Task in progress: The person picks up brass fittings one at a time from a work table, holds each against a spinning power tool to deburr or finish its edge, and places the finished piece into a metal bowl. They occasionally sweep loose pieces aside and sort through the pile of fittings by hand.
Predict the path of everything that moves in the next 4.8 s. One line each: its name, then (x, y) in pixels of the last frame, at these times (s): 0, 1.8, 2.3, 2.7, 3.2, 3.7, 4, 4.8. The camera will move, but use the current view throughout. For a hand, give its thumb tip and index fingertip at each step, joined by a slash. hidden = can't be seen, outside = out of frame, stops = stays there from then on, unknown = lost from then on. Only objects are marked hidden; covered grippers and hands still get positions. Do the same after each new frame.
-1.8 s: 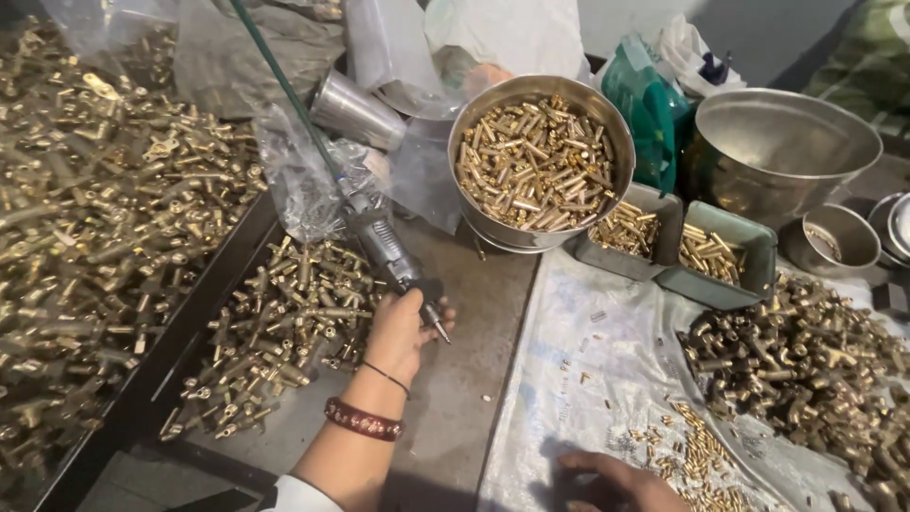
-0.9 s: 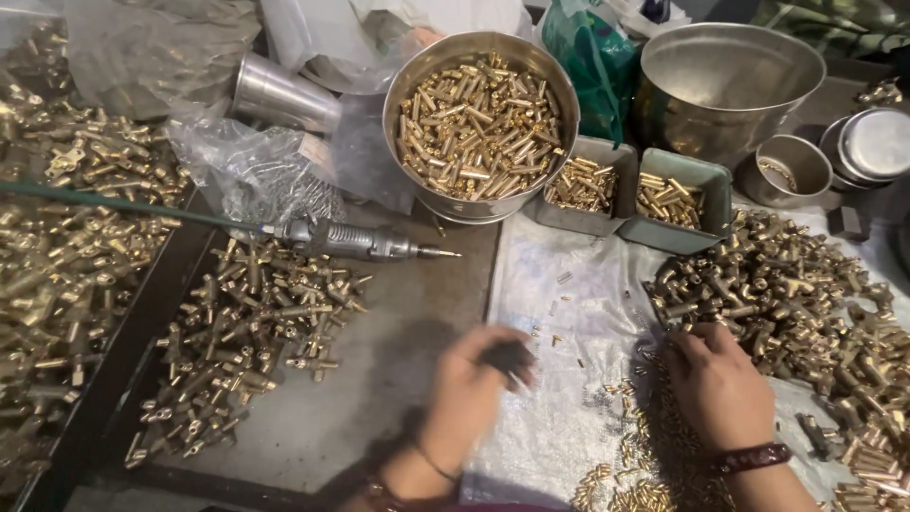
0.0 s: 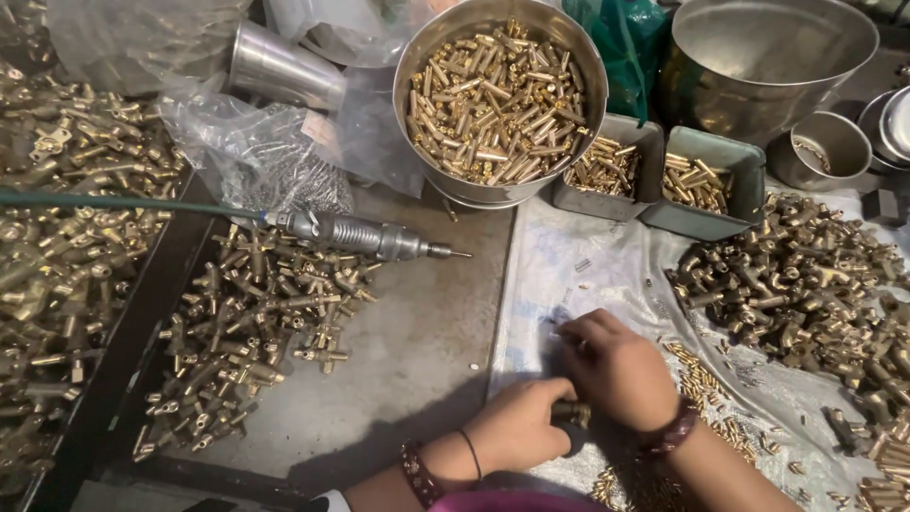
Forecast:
brass valve fitting: (572, 411) (571, 391) (576, 410) (571, 450) (537, 432) (518, 456) (544, 483) (528, 372)
small brass pin: hidden hidden hidden hidden (583, 425) (623, 424) (583, 450) hidden
left hand: (566, 435)/(572, 410) (567, 413)/(577, 390) (572, 431)/(590, 404) (574, 475)/(584, 450) (556, 458)/(569, 428) (536, 477)/(540, 458) (552, 506)/(565, 476) (539, 344)/(551, 376)

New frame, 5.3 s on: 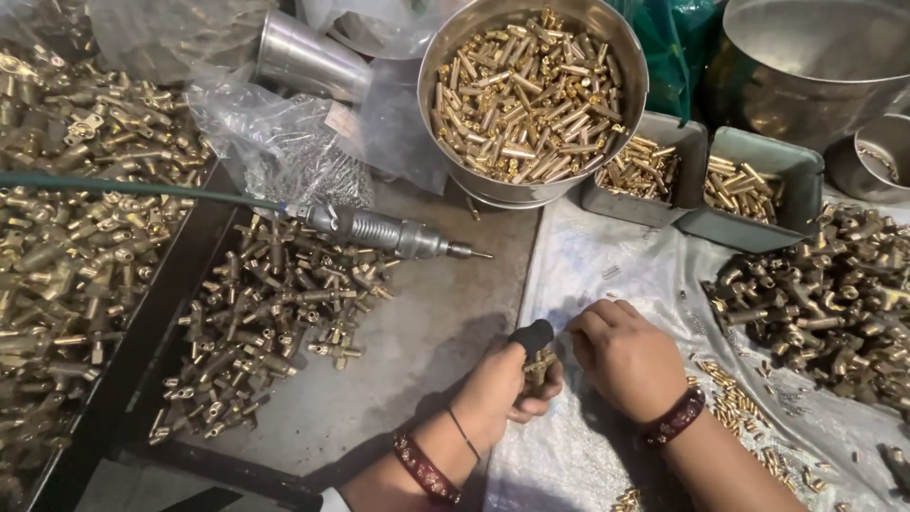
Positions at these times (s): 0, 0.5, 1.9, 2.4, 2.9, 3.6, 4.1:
grey electric power tool: (390, 233) (390, 233) (390, 233) (390, 233) (411, 195) outside outside
brass valve fitting: (539, 368) (545, 374) (585, 385) (601, 414) (608, 425) hidden hidden
left hand: (541, 332)/(552, 379) (541, 337)/(553, 362) (541, 337)/(559, 332) (219, 211)/(229, 198) (354, 83)/outside (884, 453)/outside (631, 418)/(615, 396)
right hand: (576, 340)/(575, 333) (568, 387)/(569, 364) (587, 400)/(597, 366) (607, 408)/(618, 377) (662, 394)/(668, 368) outside/(787, 459) outside

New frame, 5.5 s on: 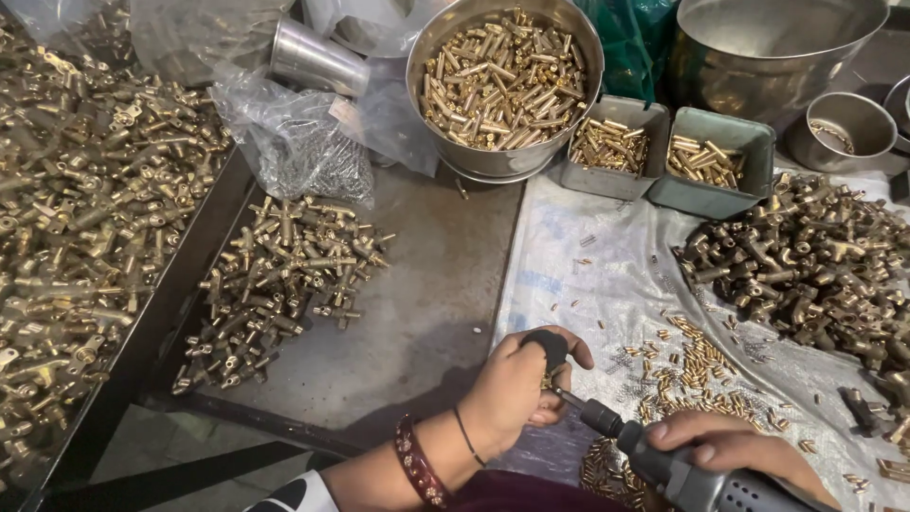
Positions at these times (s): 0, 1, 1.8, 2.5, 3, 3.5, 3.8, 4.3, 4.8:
grey electric power tool: (718, 486) (726, 481) (742, 361) (527, 276) stops
brass valve fitting: (549, 381) (547, 379) (534, 378) (503, 345) (466, 325) (414, 334) (327, 340) hidden hidden
brass valve fitting: hidden hidden hidden hidden hidden hidden (359, 274) (384, 317) (395, 329)
left hand: (557, 342)/(584, 365) (566, 347)/(593, 377) (545, 353)/(557, 338) (492, 320)/(511, 337) (439, 332)/(459, 322) (398, 352)/(407, 320) (317, 325)/(330, 308) (378, 344)/(378, 300) (378, 350)/(379, 317)
right hand: (737, 484)/(702, 451) (715, 481)/(692, 439) (757, 389)/(744, 385) (525, 352)/(529, 359) (490, 316)/(488, 332) (449, 317)/(449, 347) (387, 284)/(396, 284) (416, 311)/(416, 329) (427, 306)/(430, 338)

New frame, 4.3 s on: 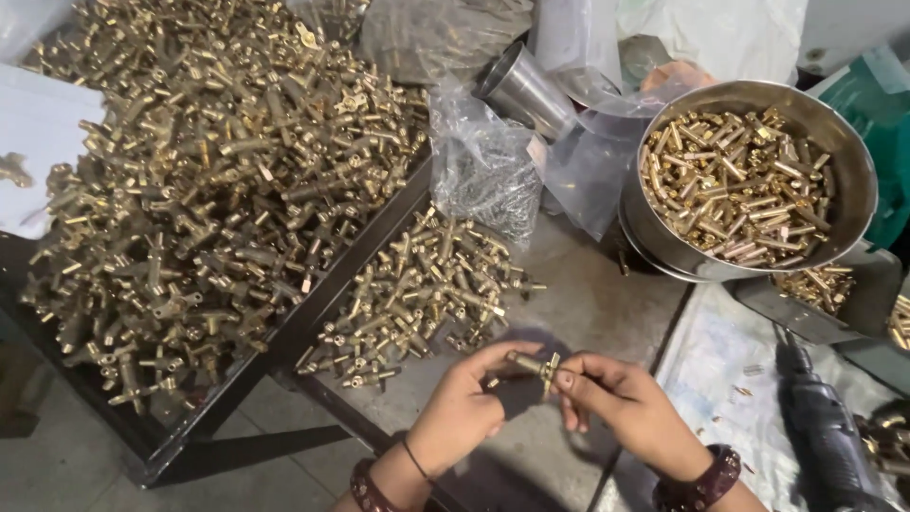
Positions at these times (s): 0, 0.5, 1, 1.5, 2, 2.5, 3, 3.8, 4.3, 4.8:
brass valve fitting: (533, 368) (544, 387) (539, 374) (486, 336) (490, 368) (515, 395) (521, 410) hidden hidden hidden
brass valve fitting: hidden hidden hidden hidden (549, 305) (547, 355) (550, 368) (517, 352) hidden hidden
brass valve fitting: hidden hidden hidden hidden hidden hidden hidden hidden (511, 305) (551, 352)
left hand: (524, 395)/(531, 348) (529, 405)/(541, 372) (518, 380)/(537, 364) (471, 307)/(494, 303) (484, 323)/(506, 327) (528, 370)/(541, 340) (539, 359)/(552, 371) (496, 335)/(512, 314) (541, 382)/(568, 399) (536, 363)/(546, 338)
right hand: (569, 376)/(559, 393) (578, 374)/(570, 407) (556, 373)/(563, 387) (538, 302)/(532, 286) (567, 323)/(563, 312) (562, 350)/(565, 354) (574, 357)/(580, 374) (555, 321)/(545, 338) (505, 315)/(513, 295) (582, 347)/(571, 339)

